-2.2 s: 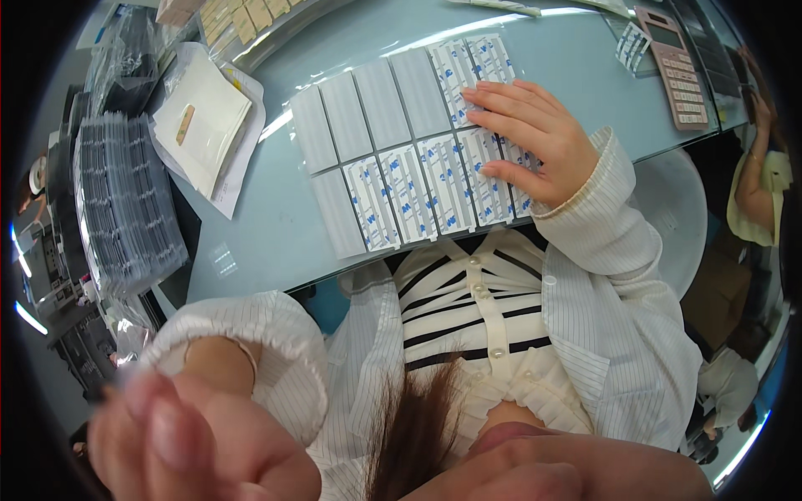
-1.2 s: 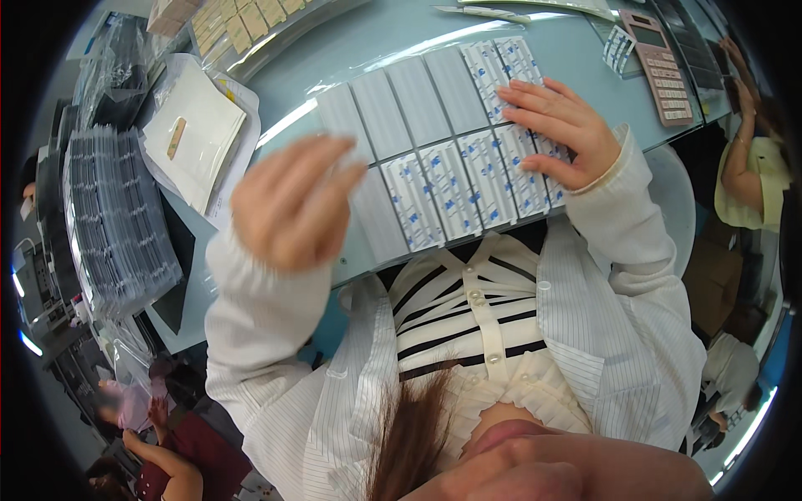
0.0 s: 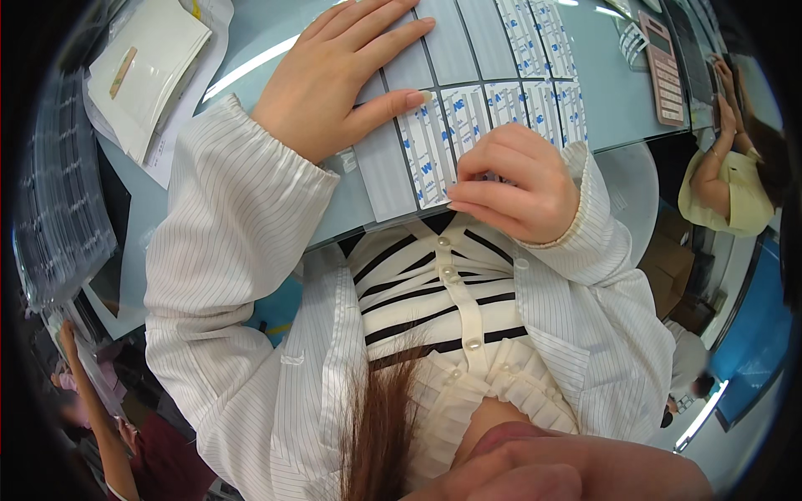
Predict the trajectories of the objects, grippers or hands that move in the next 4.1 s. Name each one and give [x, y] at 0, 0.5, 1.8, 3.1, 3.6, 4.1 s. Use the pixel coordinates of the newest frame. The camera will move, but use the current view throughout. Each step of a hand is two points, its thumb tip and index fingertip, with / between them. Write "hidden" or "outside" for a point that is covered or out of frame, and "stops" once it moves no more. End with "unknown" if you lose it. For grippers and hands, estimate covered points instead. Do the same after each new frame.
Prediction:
white backing liner with blue 3M print: [427, 149] [515, 100] hidden hidden hidden hidden
right hand: [463, 206]/[466, 190] [583, 109]/[556, 98] [488, 132]/[449, 103] [477, 145]/[443, 130] [478, 144]/[446, 132] [478, 136]/[445, 129]

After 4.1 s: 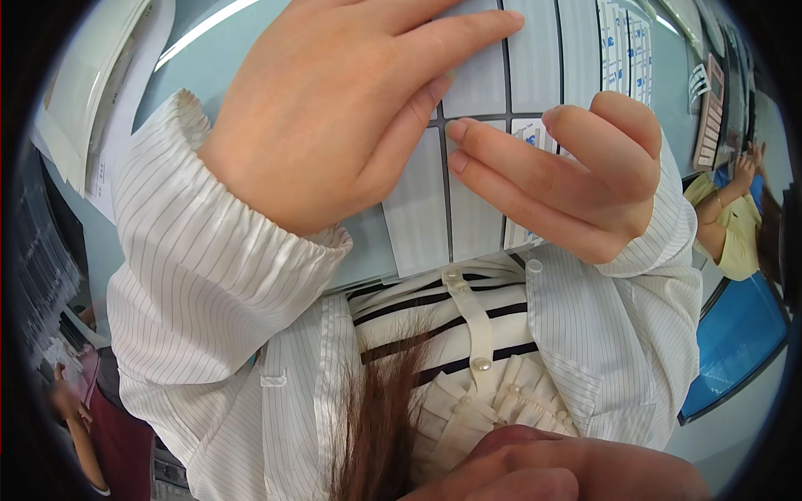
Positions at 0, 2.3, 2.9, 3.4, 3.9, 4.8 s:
right hand: [503, 154]/[468, 147] [484, 153]/[468, 132] [525, 118]/[520, 85] [491, 102]/[505, 105] [484, 96]/[494, 96] [491, 114]/[521, 126]

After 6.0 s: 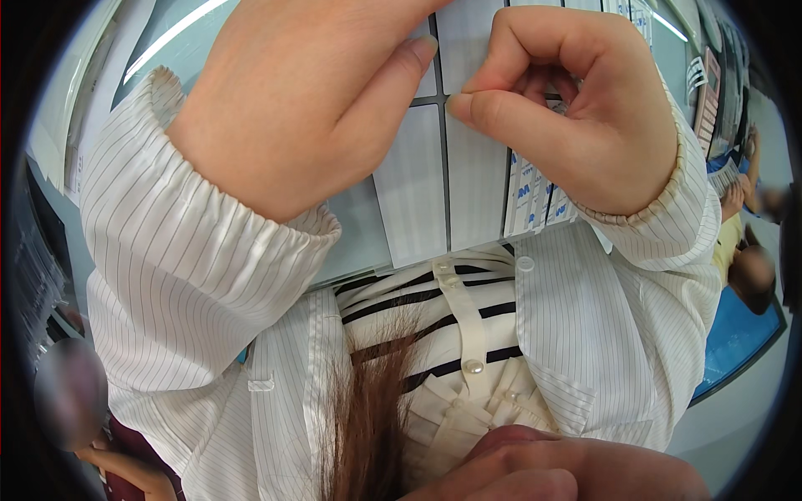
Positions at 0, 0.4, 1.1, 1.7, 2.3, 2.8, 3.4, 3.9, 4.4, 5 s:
right hand: [469, 104]/[510, 128] [483, 104]/[523, 124] [498, 126]/[491, 102] [466, 152]/[465, 127] [475, 180]/[456, 133] [478, 167]/[464, 131] [466, 167]/[476, 148] [471, 158]/[469, 143] [469, 157]/[469, 148] [472, 159]/[481, 162]

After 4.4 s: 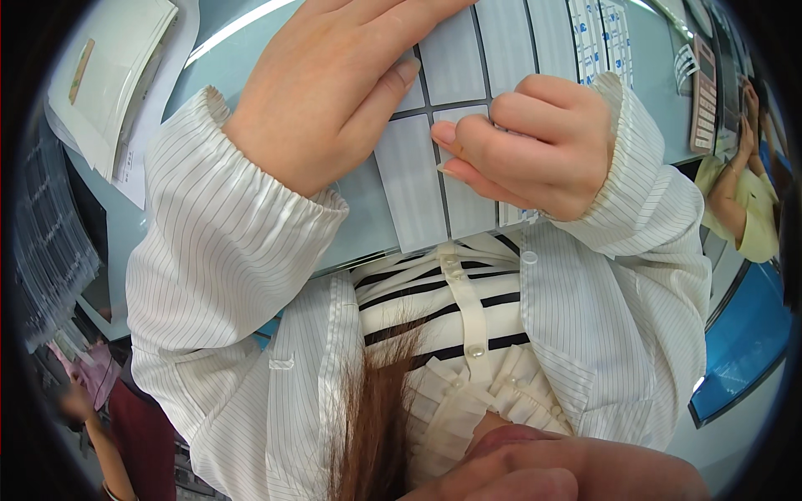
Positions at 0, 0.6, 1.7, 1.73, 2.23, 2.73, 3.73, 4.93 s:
right hand: [472, 151]/[468, 139] [474, 151]/[478, 150] [473, 165]/[472, 149] [470, 167]/[471, 147] [467, 168]/[463, 148] [480, 165]/[478, 153] [469, 179]/[472, 158] [490, 173]/[462, 176]

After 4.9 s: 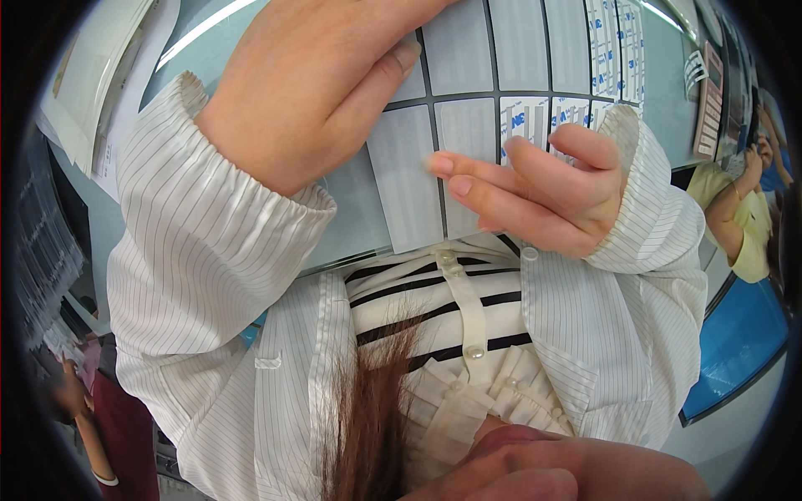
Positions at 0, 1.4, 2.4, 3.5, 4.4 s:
right hand: [492, 167]/[465, 168] [490, 212]/[472, 178] [483, 211]/[462, 178] [498, 204]/[474, 190] [489, 196]/[469, 188]

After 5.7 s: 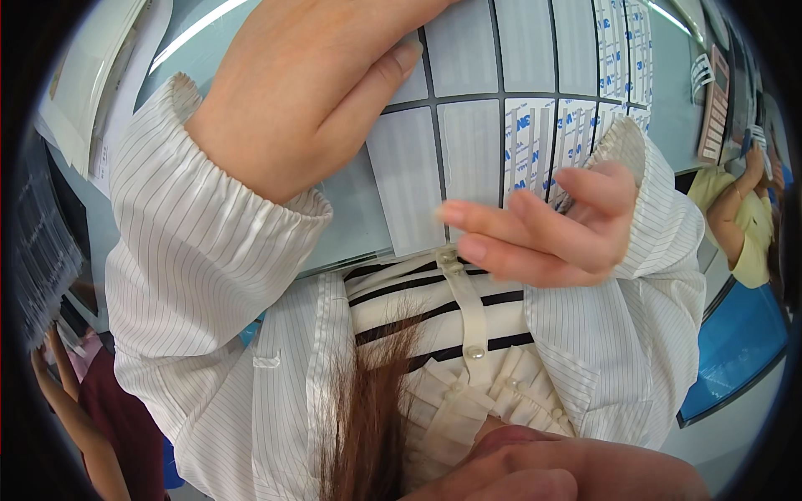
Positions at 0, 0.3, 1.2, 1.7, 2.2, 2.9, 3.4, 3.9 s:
right hand: [496, 216]/[485, 205] [499, 217]/[484, 200] [497, 217]/[479, 200] [497, 214]/[484, 206] [535, 110]/[500, 76] [520, 148]/[463, 106] [539, 151]/[475, 106] [525, 139]/[482, 109]

